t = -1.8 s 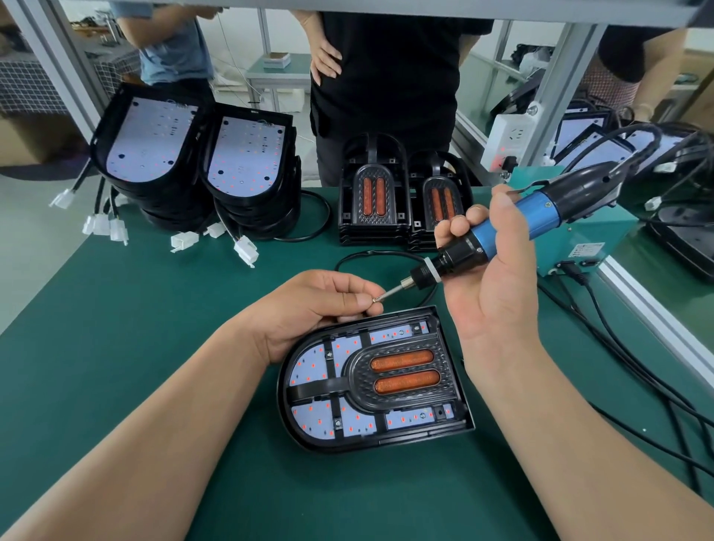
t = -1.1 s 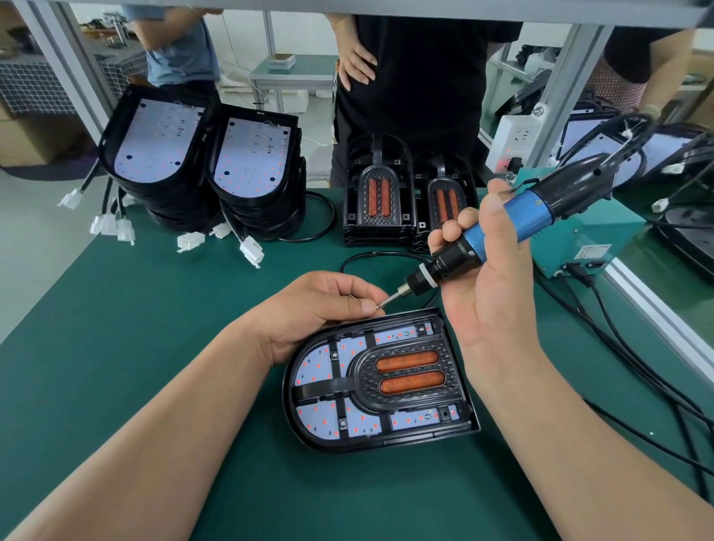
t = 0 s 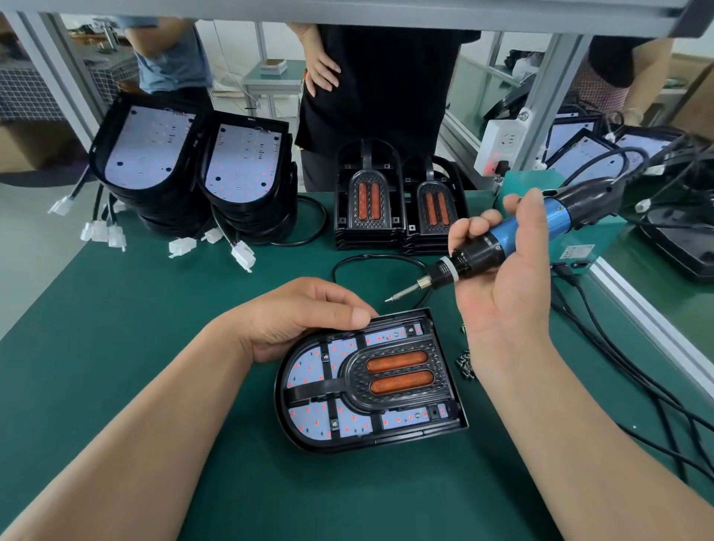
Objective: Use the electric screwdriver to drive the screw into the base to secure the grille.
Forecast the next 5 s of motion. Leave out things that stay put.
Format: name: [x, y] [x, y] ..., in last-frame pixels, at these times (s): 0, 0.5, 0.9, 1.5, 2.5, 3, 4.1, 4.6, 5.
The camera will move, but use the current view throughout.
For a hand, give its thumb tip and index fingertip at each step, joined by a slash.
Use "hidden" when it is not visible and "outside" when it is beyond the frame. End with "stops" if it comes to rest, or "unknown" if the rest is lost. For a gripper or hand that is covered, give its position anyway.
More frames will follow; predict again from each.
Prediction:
blue and black electric screwdriver: [508, 236] [567, 256] [572, 264] [564, 262] [560, 272] [560, 276] [641, 257] [579, 262] [554, 291]
small silver screw: [389, 300] [431, 358] [442, 382] [437, 392] [435, 398] [438, 399] hidden hidden hidden
right hand: [521, 194]/[502, 206] [566, 220]/[545, 223] [557, 236]/[537, 228] [532, 247]/[516, 234] [516, 268]/[490, 240] [499, 292]/[495, 261] [673, 197]/[607, 218] [555, 273]/[566, 265] [528, 308]/[562, 281]

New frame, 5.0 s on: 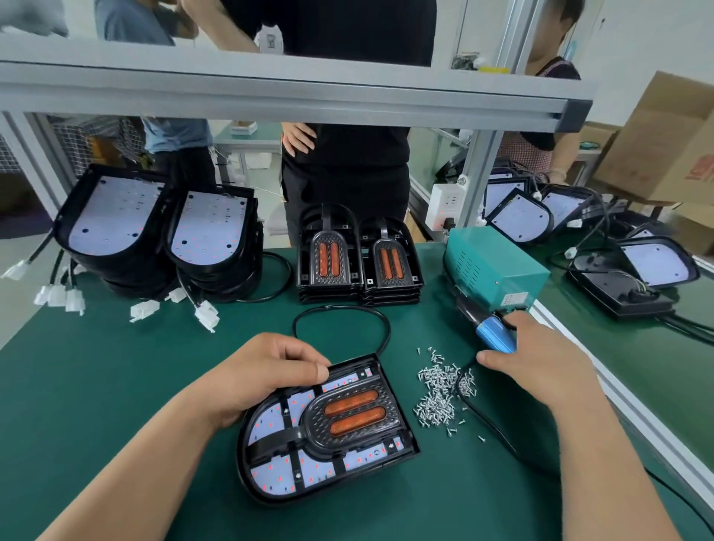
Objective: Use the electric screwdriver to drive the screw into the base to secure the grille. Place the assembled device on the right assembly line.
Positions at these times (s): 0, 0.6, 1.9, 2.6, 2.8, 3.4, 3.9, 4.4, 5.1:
blue and black electric screwdriver: [498, 336] [494, 339] [508, 354] stops
black lamp assembly with grille and orange reflectors: [326, 428] [327, 431] [280, 363] [249, 328] [266, 325] [307, 316] [354, 293] [557, 232] outside
left hand: [327, 377]/[329, 376] [317, 350]/[319, 368] [277, 327]/[297, 345] [251, 304]/[250, 330] [251, 293]/[272, 310] [274, 293]/[290, 304] [276, 316]/[290, 327] [286, 328]/[299, 326] [289, 341]/[304, 325]
right hand: [477, 353]/[504, 326] [477, 336]/[499, 315] [342, 391]/[339, 367] [359, 340]/[356, 342] [366, 328]/[354, 320] [326, 342]/[327, 303] [393, 301]/[379, 280] [559, 265]/[553, 262] outside

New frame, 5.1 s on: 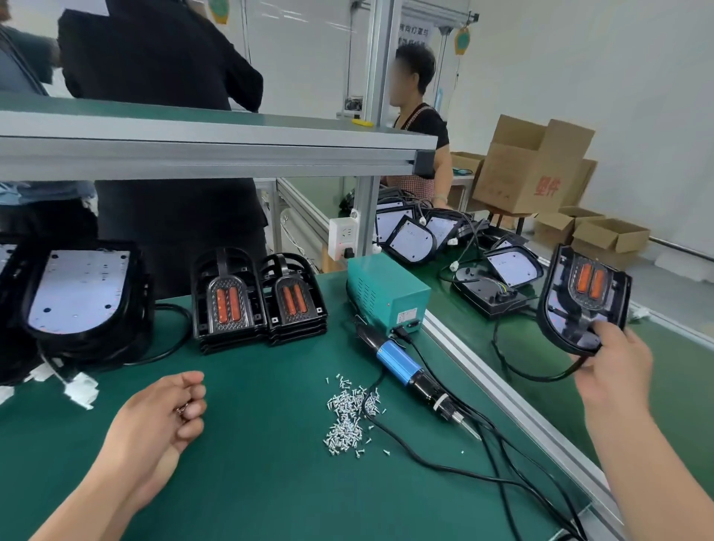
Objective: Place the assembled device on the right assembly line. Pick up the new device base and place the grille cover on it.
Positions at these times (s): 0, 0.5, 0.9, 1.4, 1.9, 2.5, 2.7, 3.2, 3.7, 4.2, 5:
black lamp assembly with grille and orange reflectors: [585, 299] [583, 350] [587, 354] [555, 352] hidden hidden hidden hidden hidden hidden hidden
black lamp base with white LED board and cable: [78, 290] [78, 290] [78, 290] [78, 290] [78, 290] [78, 289] [81, 288] [126, 285] [190, 414] [184, 455] [201, 516]
small bunch of silver screws: [181, 411] [185, 416] [190, 407] [172, 413] [153, 415] [149, 404] [151, 404] [144, 406] hidden hidden hidden
left hand: [189, 399]/[204, 378] [193, 401]/[206, 377] [194, 402]/[210, 378] [182, 395]/[195, 378] [166, 395]/[178, 378] [153, 386]/[165, 376] [154, 387]/[166, 377] [148, 374]/[163, 375] [130, 353]/[150, 371] [163, 393]/[164, 421] [209, 445]/[207, 444]
right hand: [591, 326]/[598, 313] [600, 357]/[607, 366] [608, 346]/[616, 340] [383, 317]/[373, 311] [204, 330]/[193, 333] [124, 281]/[139, 276] [139, 279]/[142, 278] [173, 281]/[170, 270] [234, 415]/[242, 373] [230, 475]/[240, 442] [267, 298]/[262, 305]

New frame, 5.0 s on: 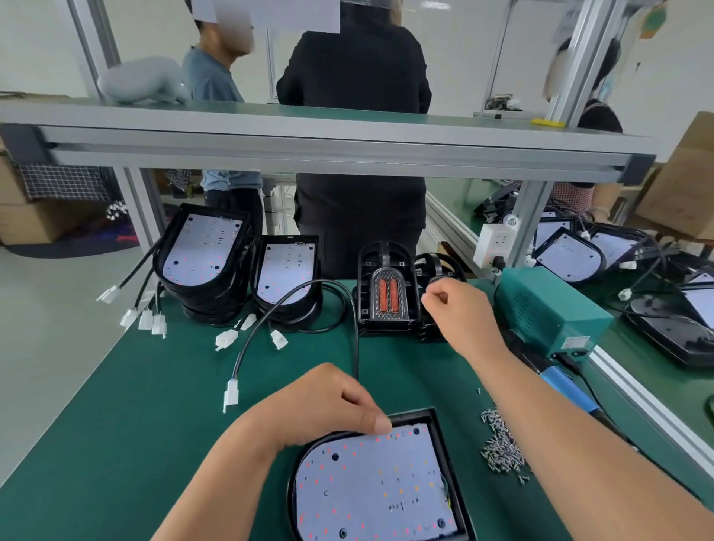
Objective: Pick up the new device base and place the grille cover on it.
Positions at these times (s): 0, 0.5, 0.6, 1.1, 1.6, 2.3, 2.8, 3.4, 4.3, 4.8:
blue and black electric screwdriver: [571, 393] [571, 393] [571, 393] [571, 393] [571, 393] [571, 393] [571, 393] [571, 393] [564, 386] [572, 363]
black lamp base with white LED board and cable: [377, 485] [384, 492] [384, 492] [390, 494] [390, 494] [392, 491] [383, 487] [391, 483] stops
black grille cover with orange reflectors: [388, 287] [388, 286] [391, 283] [410, 339] [399, 488] [399, 484] [384, 484] [395, 479] stops
left hand: [387, 423]/[381, 421] [408, 424]/[399, 427] [408, 423]/[397, 428] [369, 393]/[373, 415] [364, 381]/[370, 417] [377, 442]/[378, 434] [379, 441]/[376, 442] [344, 392]/[364, 390] [360, 384]/[377, 387] [369, 380]/[372, 385]
right hand: [429, 295]/[423, 301] [424, 292]/[437, 302] [426, 289]/[434, 300] [439, 323]/[435, 323] [413, 428]/[405, 432] [405, 432]/[406, 428] [400, 521]/[389, 470] [415, 478]/[404, 438] [550, 397]/[572, 397] [564, 355]/[558, 359]

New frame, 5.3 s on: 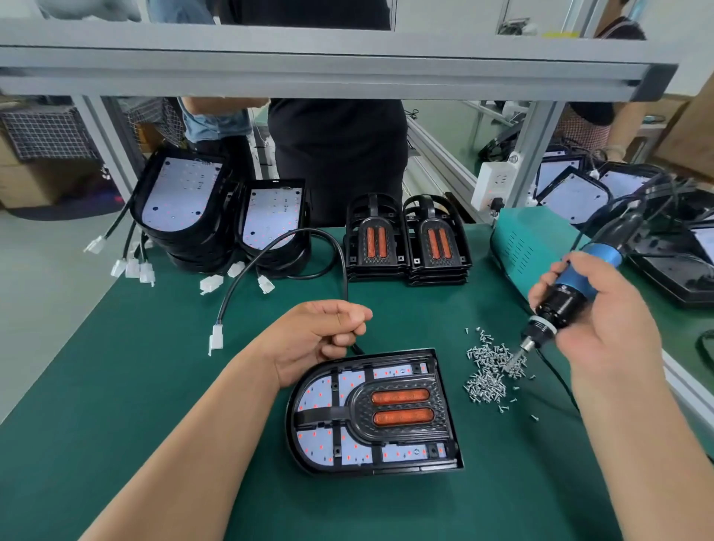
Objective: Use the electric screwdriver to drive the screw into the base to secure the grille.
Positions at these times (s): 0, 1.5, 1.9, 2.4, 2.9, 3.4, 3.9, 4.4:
blue and black electric screwdriver: [580, 277] [477, 271] [474, 271] [472, 272] [474, 276] [501, 272] [519, 262] [504, 263]
small silver screw: hidden [379, 324] [379, 327] [379, 328] [380, 329] [398, 326] [415, 351] [420, 362]
left hand: [362, 322]/[371, 321] [373, 333]/[379, 327] [374, 337]/[378, 328] [376, 339]/[378, 328] [378, 339]/[379, 331] [373, 336]/[375, 342] [377, 354]/[377, 357] [378, 354]/[379, 356]
right hand: [564, 258]/[564, 262] [474, 238]/[476, 243] [471, 239]/[474, 244] [488, 237]/[473, 246] [477, 242]/[474, 249] [508, 236]/[498, 242] [513, 231]/[504, 227] [489, 237]/[482, 230]

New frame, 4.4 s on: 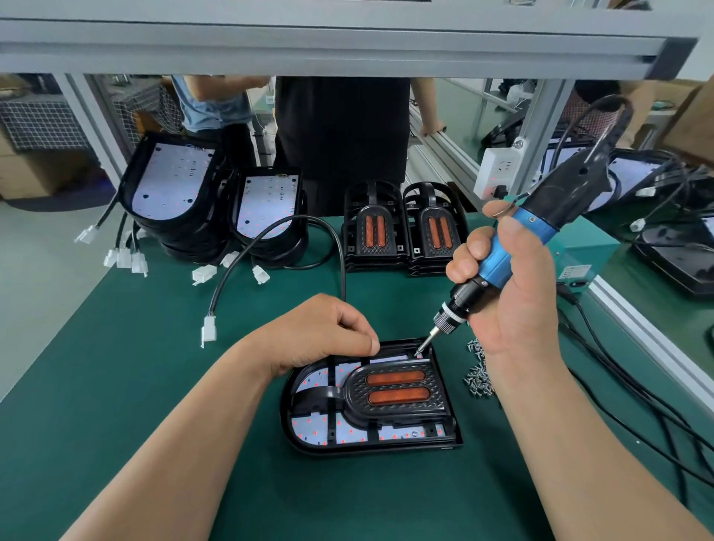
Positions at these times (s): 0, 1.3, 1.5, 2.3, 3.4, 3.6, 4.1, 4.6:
blue and black electric screwdriver: [508, 251] [477, 250] [471, 257] [507, 264] [478, 260] [473, 260] stops
left hand: [375, 347]/[377, 348] [380, 357]/[373, 355] [381, 356]/[375, 353] [351, 323]/[373, 321] [372, 329]/[381, 318] [371, 330]/[382, 320] [371, 330]/[378, 318] [364, 323]/[370, 311]
right hand: [492, 224]/[484, 216] [434, 255]/[437, 239] [428, 262]/[432, 248] [504, 229]/[496, 221] [486, 222]/[479, 230] [479, 222]/[476, 231] [490, 222]/[475, 232] [474, 233]/[475, 229]

